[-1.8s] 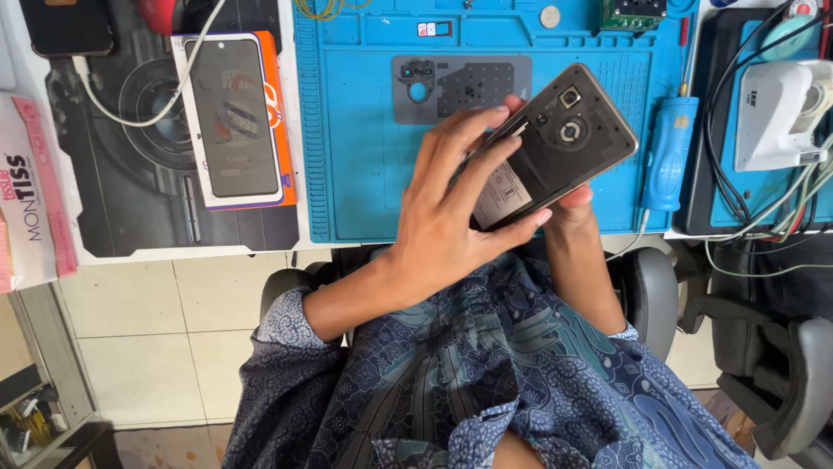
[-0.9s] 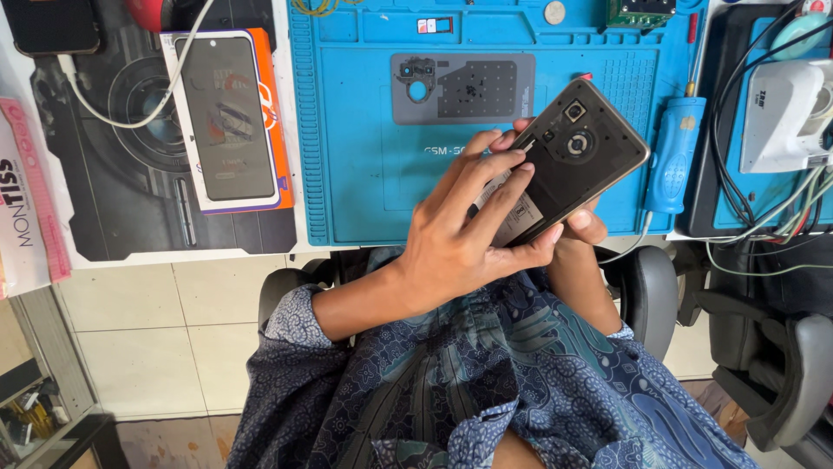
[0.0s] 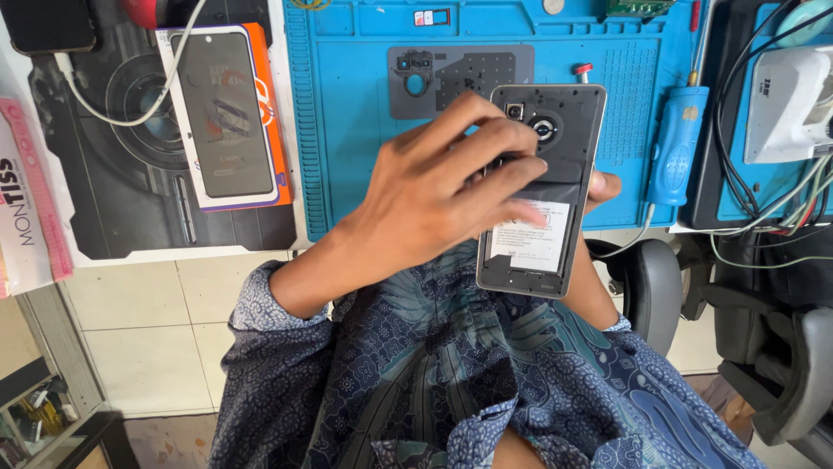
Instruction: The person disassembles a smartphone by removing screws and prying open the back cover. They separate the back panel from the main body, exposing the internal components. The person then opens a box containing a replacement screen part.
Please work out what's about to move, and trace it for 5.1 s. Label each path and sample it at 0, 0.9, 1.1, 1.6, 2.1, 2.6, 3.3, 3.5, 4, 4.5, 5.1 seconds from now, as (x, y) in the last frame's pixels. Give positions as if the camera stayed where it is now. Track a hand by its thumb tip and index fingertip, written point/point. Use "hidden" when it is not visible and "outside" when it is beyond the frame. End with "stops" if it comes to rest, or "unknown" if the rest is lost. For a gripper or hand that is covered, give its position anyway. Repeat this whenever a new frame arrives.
black smartphone with exposed battery: (540, 190) (530, 188) (531, 191) (523, 185) (512, 194) (526, 187) (514, 194) (513, 191) (539, 179) (517, 144) (490, 125)
left hand: (525, 222)/(523, 170) (520, 180)/(521, 158) (521, 180)/(533, 155) (542, 173)/(525, 180) (534, 153)/(512, 146) (501, 180)/(489, 166) (493, 134)/(467, 130) (490, 131)/(465, 130) (505, 177)/(497, 167) (543, 209)/(449, 56) (526, 191)/(467, 30)
right hand: (601, 190)/(542, 130) (587, 176)/(533, 130) (587, 175)/(530, 124) (549, 187)/(511, 181) (537, 190)/(497, 173) (552, 184)/(482, 152) (585, 198)/(468, 182) (585, 189)/(471, 168) (614, 177)/(499, 143) (570, 158)/(513, 118) (505, 151)/(513, 84)

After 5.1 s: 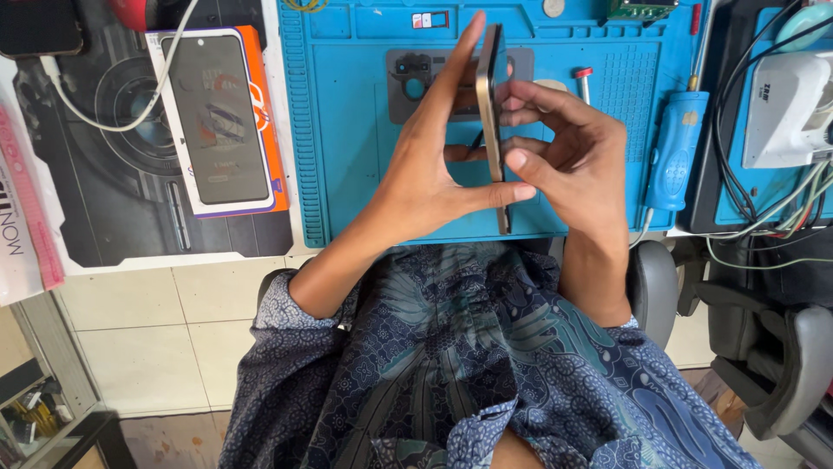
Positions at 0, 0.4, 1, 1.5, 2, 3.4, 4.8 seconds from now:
black smartphone with exposed battery: (493, 128) (495, 134) (500, 148) (505, 156) (491, 136) (444, 105) (446, 114)
small thin pry pick: (549, 86) (549, 86) (549, 86) (549, 86) (549, 86) (530, 185) (537, 196)
left hand: (530, 195)/(471, 31) (519, 214)/(492, 53) (491, 217)/(506, 91) (493, 218)/(516, 96) (482, 194)/(477, 56) (399, 84)/(379, 21) (407, 88)/(397, 22)
right hand: (508, 153)/(517, 85) (497, 182)/(506, 92) (497, 204)/(510, 105) (485, 206)/(520, 109) (509, 172)/(513, 88) (522, 168)/(552, 169) (531, 190)/(547, 184)

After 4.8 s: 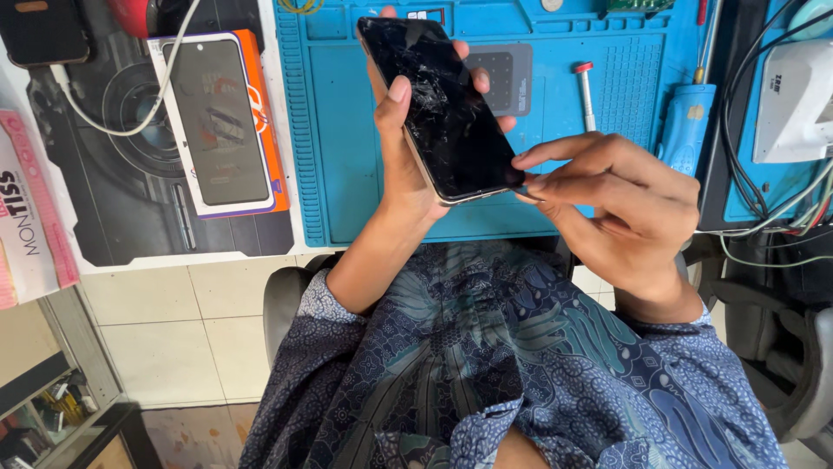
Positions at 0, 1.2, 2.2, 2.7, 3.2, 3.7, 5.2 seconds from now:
black smartphone with exposed battery: (440, 111) (435, 106) (436, 70) (408, 108) (417, 108) (420, 117) (430, 166)
small thin pry pick: (525, 193) (509, 203) (542, 171) (534, 175) (537, 171) hidden hidden
left hand: (399, 86)/(390, 20) (395, 85)/(420, 29) (384, 75)/(393, 25) (430, 115)/(409, 86) (443, 112)/(421, 87) (465, 125)/(415, 85) (496, 237)/(376, 70)
right hand: (523, 186)/(537, 180) (503, 189)/(521, 184) (531, 165)/(552, 163) (515, 166)/(537, 172) (519, 163)/(540, 169) (530, 141)/(543, 147) (545, 170)/(581, 190)

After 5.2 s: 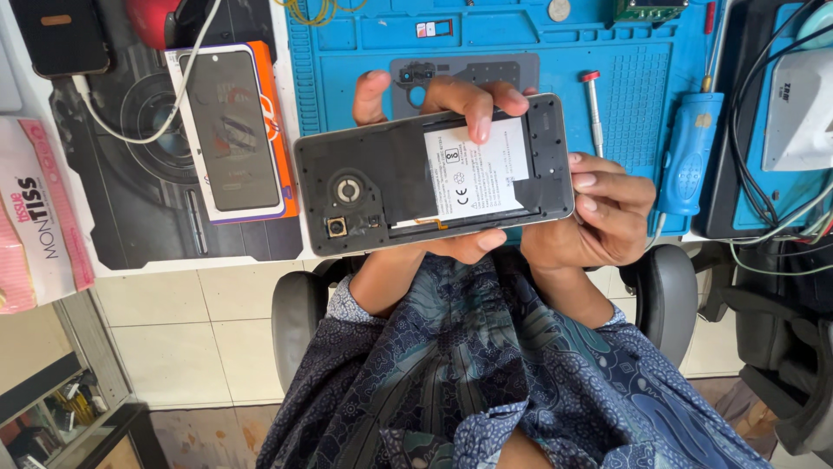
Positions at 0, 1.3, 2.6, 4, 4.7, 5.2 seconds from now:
black smartphone with exposed battery: (433, 175) (426, 156) (431, 192) (444, 259) (390, 101) (456, 77)
small thin pry pick: hidden (541, 171) (532, 198) hidden (528, 158) (526, 152)
left hand: (497, 245)/(381, 82) (522, 177)/(389, 84) (530, 212)/(434, 134) (539, 278)/(401, 234) (373, 159)/(418, 50) (389, 96)/(478, 35)
right hand: (547, 179)/(583, 198) (529, 172)/(536, 184) (523, 190)/(547, 188) (555, 237)/(579, 233) (518, 167)/(520, 139) (587, 115)/(597, 105)

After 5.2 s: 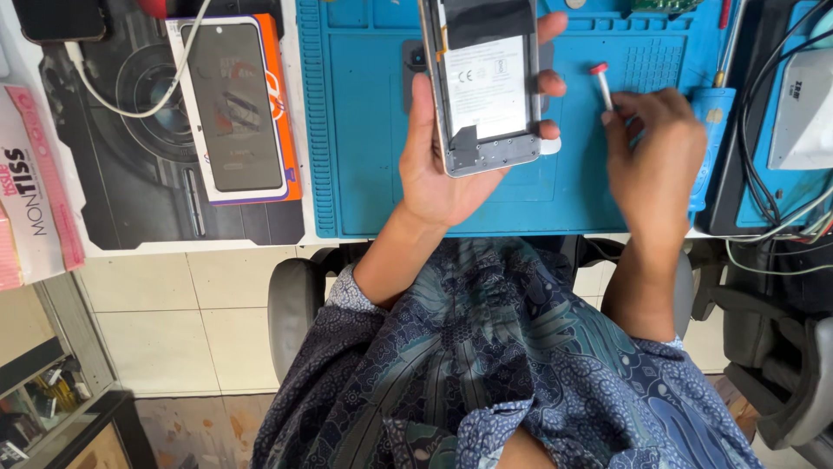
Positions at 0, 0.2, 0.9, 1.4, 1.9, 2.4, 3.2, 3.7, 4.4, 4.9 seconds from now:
black smartphone with exposed battery: (482, 63) (495, 64) (499, 68) (493, 77) (475, 73) (473, 65) (473, 67) (468, 68) stops
silver precision screwdriver with red cap: (609, 107) (712, 111) (582, 188) (592, 161) (573, 174) (557, 179) (569, 152) (559, 144) (550, 138) (556, 136)
left hand: (411, 79)/(506, 19) (417, 73)/(520, 14) (423, 94)/(530, 31) (426, 114)/(522, 35) (417, 113)/(511, 38) (413, 94)/(499, 35) (415, 91)/(492, 45) (414, 94)/(483, 53) stops
right hand: (601, 110)/(612, 100) (652, 117)/(668, 106) (566, 183)/(606, 167) (568, 159)/(727, 155) (554, 179)/(691, 190) (542, 173)/(616, 173) (609, 203)/(680, 112) (622, 144)/(672, 89) (620, 149)/(657, 92) (621, 131)/(673, 78)

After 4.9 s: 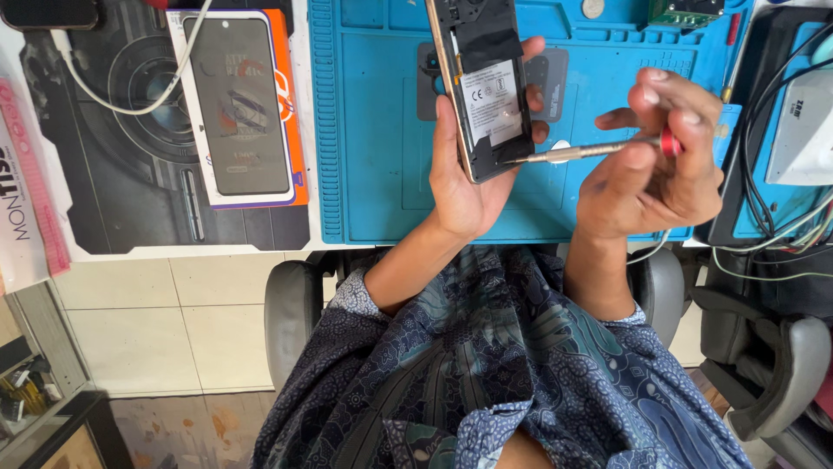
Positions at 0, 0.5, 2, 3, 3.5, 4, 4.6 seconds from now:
black smartphone with exposed battery: (483, 74) (482, 74) (472, 70) (494, 77) (494, 75) (498, 75) (459, 59)
silver precision screwdriver with red cap: (592, 151) (592, 151) (593, 162) (596, 168) (601, 162) (620, 156) hidden
left hand: (431, 98)/(501, 64) (431, 97)/(504, 57) (488, 179)/(495, 60) (490, 185)/(530, 86) (490, 183)/(528, 82) (492, 184)/(532, 78) (473, 181)/(479, 60)
right hand: (641, 144)/(695, 95) (614, 159)/(685, 110) (582, 170)/(672, 135) (629, 167)/(688, 113) (610, 177)/(697, 129) (642, 161)/(745, 120) (788, 246)/outside

